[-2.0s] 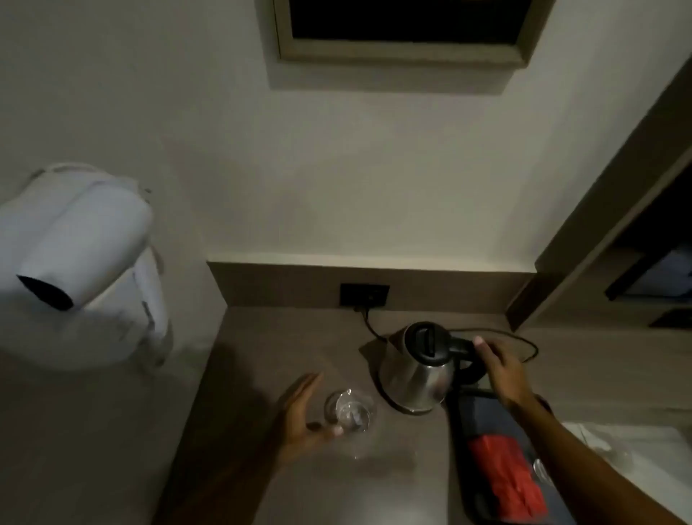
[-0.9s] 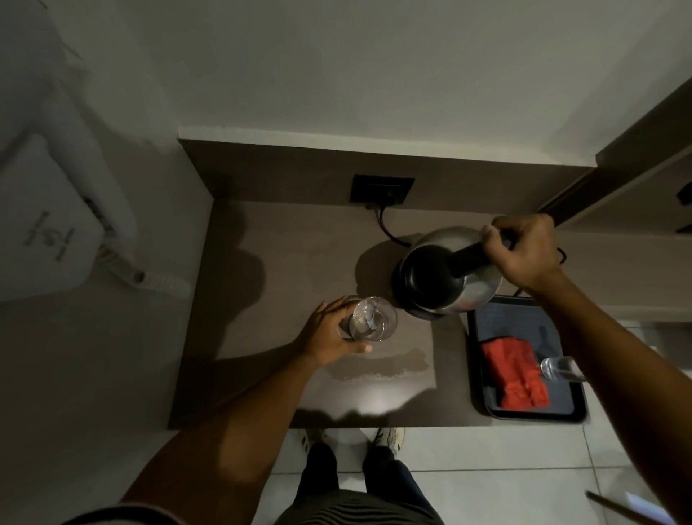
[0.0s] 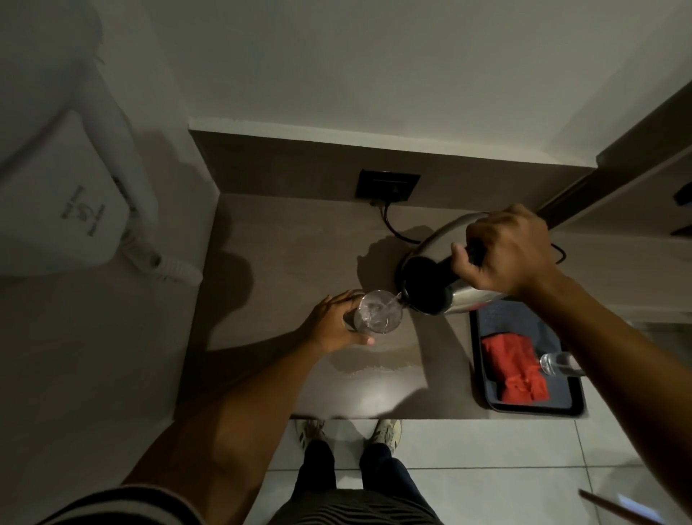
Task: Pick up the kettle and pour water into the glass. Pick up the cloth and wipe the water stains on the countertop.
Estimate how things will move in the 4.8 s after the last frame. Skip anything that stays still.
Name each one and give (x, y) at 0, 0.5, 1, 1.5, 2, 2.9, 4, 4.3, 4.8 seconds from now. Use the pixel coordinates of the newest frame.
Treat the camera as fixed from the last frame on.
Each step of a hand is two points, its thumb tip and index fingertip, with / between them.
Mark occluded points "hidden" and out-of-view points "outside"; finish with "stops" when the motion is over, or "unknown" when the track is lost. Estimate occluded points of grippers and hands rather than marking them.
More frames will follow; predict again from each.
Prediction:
red cloth: (516, 368) (516, 368) (516, 368) (516, 368) (516, 368) (516, 368) (488, 338) (443, 347) (337, 360)
left hand: (377, 344)/(370, 298) (376, 345)/(370, 298) (376, 345)/(369, 298) (375, 345)/(369, 299) (375, 345)/(370, 297) (375, 344)/(371, 297) (310, 354)/(295, 317) (301, 360)/(289, 321) (289, 356)/(289, 323)
right hand: (457, 237)/(482, 253) (456, 233)/(484, 253) (457, 231)/(491, 250) (458, 227)/(491, 248) (512, 231)/(502, 257) (538, 236)/(517, 247) (480, 344)/(488, 327) (424, 346)/(441, 328) (308, 376)/(330, 344)

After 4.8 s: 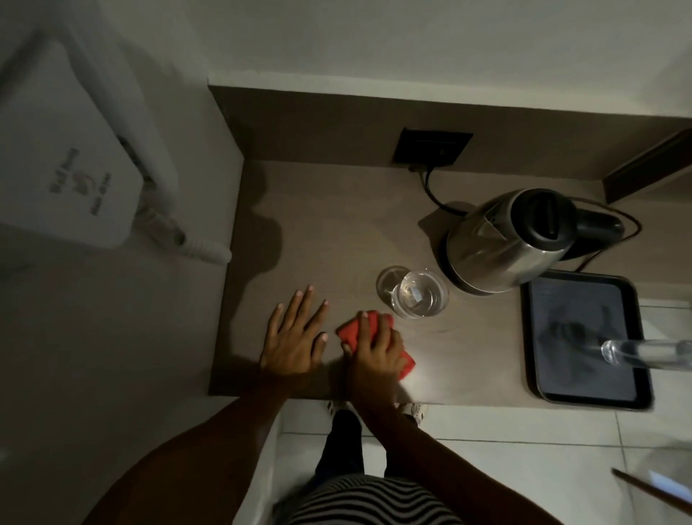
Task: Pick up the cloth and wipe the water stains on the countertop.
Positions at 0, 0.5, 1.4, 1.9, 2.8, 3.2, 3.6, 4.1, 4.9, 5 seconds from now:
red cloth: (373, 341) (474, 331) (462, 350) (370, 360) (437, 359) (354, 337) (476, 326) (366, 355) (450, 355) (409, 362)
right hand: (342, 356)/(366, 324) (452, 341)/(470, 310) (448, 373)/(452, 335) (338, 393)/(361, 343) (412, 364)/(431, 336) (320, 358)/(342, 321) (454, 331)/(471, 305) (334, 362)/(361, 327) (418, 360)/(450, 332) (373, 377)/(409, 338)

